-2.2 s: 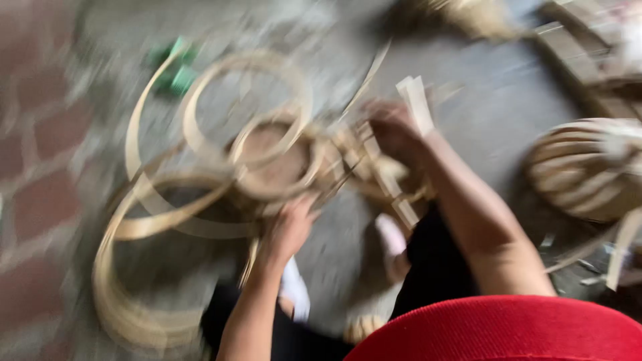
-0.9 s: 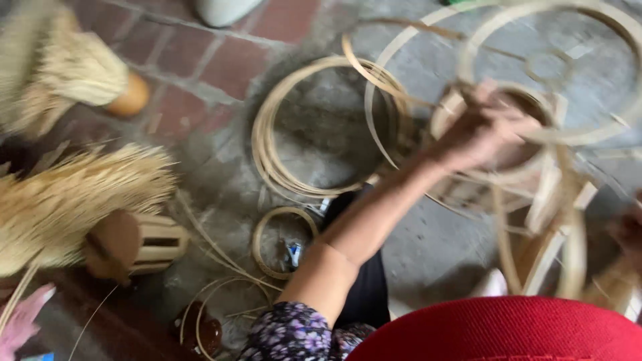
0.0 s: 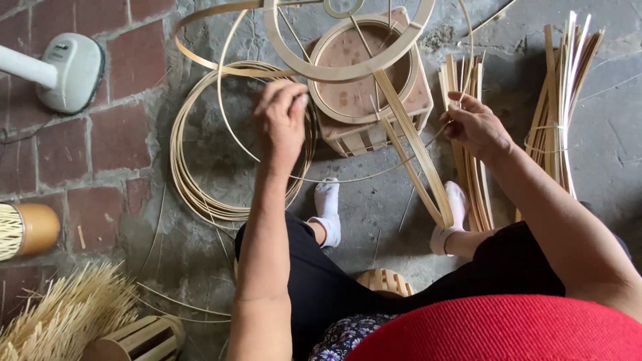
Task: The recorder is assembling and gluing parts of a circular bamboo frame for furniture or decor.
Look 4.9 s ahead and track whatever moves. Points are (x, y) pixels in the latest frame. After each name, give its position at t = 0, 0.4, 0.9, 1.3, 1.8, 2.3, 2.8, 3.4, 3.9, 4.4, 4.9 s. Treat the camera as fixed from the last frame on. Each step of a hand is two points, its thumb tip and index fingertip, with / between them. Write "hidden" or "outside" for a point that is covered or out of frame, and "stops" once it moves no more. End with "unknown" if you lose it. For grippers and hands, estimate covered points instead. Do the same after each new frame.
circular bamboo frame with wire spokes and curved ribs: (353, 55) (343, 58) (342, 53) (342, 53) (347, 49) (354, 47) (372, 41) (354, 50) (345, 51) (342, 53) (335, 60)
thin bamboo hoop: (341, 182) (340, 188) (331, 186) (330, 188) (321, 179) (329, 176) (295, 186) (312, 188) (333, 186) (335, 178) (350, 170)
left hand: (305, 97)/(303, 89) (322, 94)/(319, 97) (325, 100)/(324, 92) (315, 74)/(306, 78) (347, 57)/(338, 76) (351, 62)/(343, 70) (347, 77)/(349, 66) (345, 82)/(346, 76) stops
right hand: (452, 107)/(447, 96) (442, 113)/(438, 104) (435, 119)/(432, 113) (436, 117)/(434, 111) (430, 114)/(428, 108) (432, 123)/(430, 116) (421, 134)/(419, 127) (426, 132)/(424, 125) (424, 134)/(422, 129) (420, 143)/(419, 149) (424, 114)/(419, 117)

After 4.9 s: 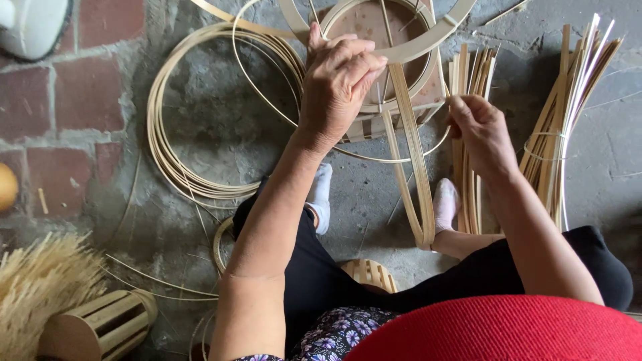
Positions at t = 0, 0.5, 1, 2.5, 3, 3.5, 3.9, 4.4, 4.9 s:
circular bamboo frame with wire spokes and curved ribs: (373, 42) (378, 45) (380, 49) hidden (384, 4) (415, 19) (408, 27) (406, 32) (408, 36)
thin bamboo hoop: (361, 157) (385, 149) stops
glue bottle with red nozzle: hidden hidden hidden outside outside outside (573, 75) (539, 74) (530, 78)
right hand: (452, 108)/(444, 111) (410, 117)/(399, 111) (411, 116)/(401, 111) outside outside outside (577, 93)/(574, 48) (507, 80)/(532, 53) (508, 102)/(534, 80)

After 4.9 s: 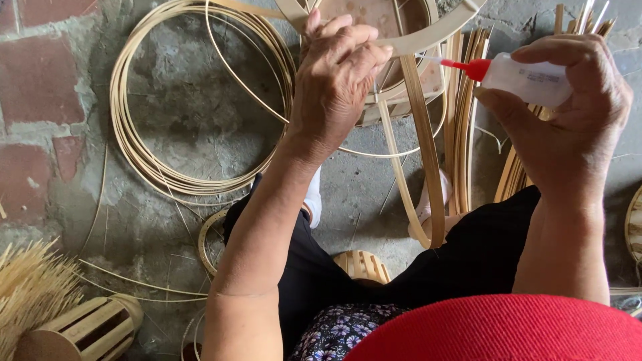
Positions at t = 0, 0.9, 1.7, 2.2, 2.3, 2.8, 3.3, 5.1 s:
glue bottle with red nozzle: (520, 79) (515, 79) (509, 84) (495, 85) (493, 86) (486, 89) (492, 91) outside
right hand: (495, 105)/(524, 82) (489, 115)/(521, 86) (475, 117)/(508, 86) (469, 120)/(500, 92) (468, 121)/(499, 93) (462, 115)/(494, 92) (469, 124)/(497, 98) outside

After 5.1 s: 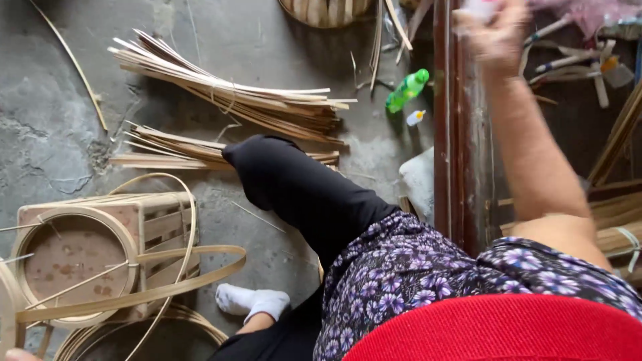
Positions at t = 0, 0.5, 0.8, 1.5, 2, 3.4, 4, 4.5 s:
circular bamboo frame with wire spokes and curved ribs: hidden (2, 279) outside (23, 303) (23, 303) (28, 286) (23, 273) outside
thin bamboo hoop: (191, 246) (191, 246) (191, 246) (191, 246) (208, 269) (168, 313) (165, 336) (172, 327)
glue bottle with red nozzle: (480, 10) (510, 32) hidden hidden hidden hidden hidden hidden
right hand: (459, 23)/outside (469, 43)/(488, 18) unknown

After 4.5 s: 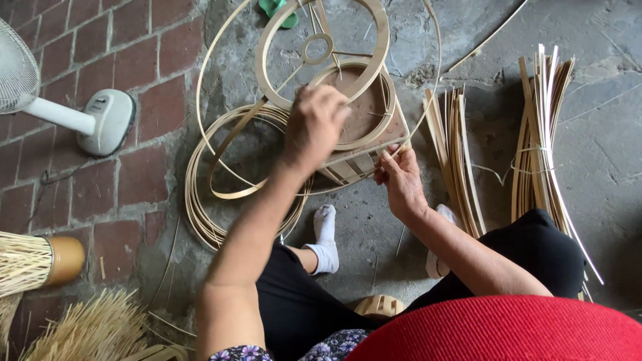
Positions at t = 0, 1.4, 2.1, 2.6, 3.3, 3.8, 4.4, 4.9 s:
circular bamboo frame with wire spokes and curved ribs: (331, 72) (341, 84) stops
thin bamboo hoop: (316, 193) (327, 186) (295, 184) (282, 186) (293, 177) (292, 167) (279, 159) (284, 165)
long flat bamboo strip: hidden hidden hidden hidden (522, 135) (575, 175) (525, 162) (566, 167)
left hand: (340, 100)/(337, 97) (357, 127)/(352, 124) (361, 173)/(361, 171) (368, 168)/(364, 170) (370, 160)/(366, 163) (372, 151)/(369, 151) (377, 146)/(377, 144) (372, 150)/(369, 148)
right hand: (386, 153)/(388, 151) (383, 151)/(386, 149) (414, 135)/(408, 132) (479, 192)/(479, 187) (513, 194)/(518, 191) outside/(621, 179) (535, 159)/(538, 153) (566, 211)/(555, 216)

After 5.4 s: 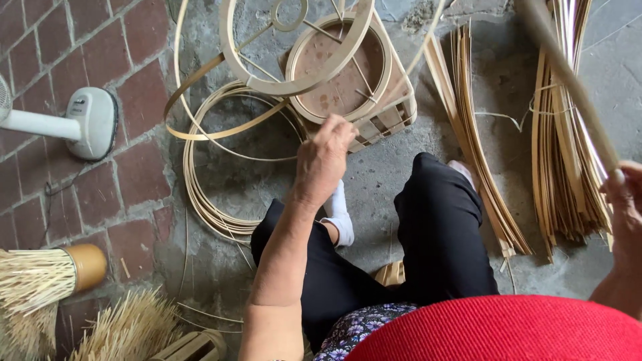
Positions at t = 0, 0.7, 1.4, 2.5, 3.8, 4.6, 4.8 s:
circular bamboo frame with wire spokes and curved ribs: (311, 48) (311, 48) (311, 48) (311, 48) (333, 29) stops
thin bamboo hoop: (281, 159) (312, 177) (325, 184) (306, 170) (362, 148) stops
long flat bamboo strip: (587, 110) (512, 130) (503, 137) (503, 154) (498, 117) (488, 112) (486, 115)
left hand: (353, 134)/(352, 132) (379, 157)/(378, 160) (383, 167)/(385, 164) (362, 159)/(364, 158) (373, 57)/(369, 31) (374, 59)/(370, 32) (377, 58)/(374, 31)
right hand: (612, 185)/(609, 185) (547, 175)/(546, 171) (524, 184)/(524, 176) (507, 172)/(513, 158) (486, 125)/(487, 106) (477, 129)/(477, 106) (471, 127)/(471, 106)

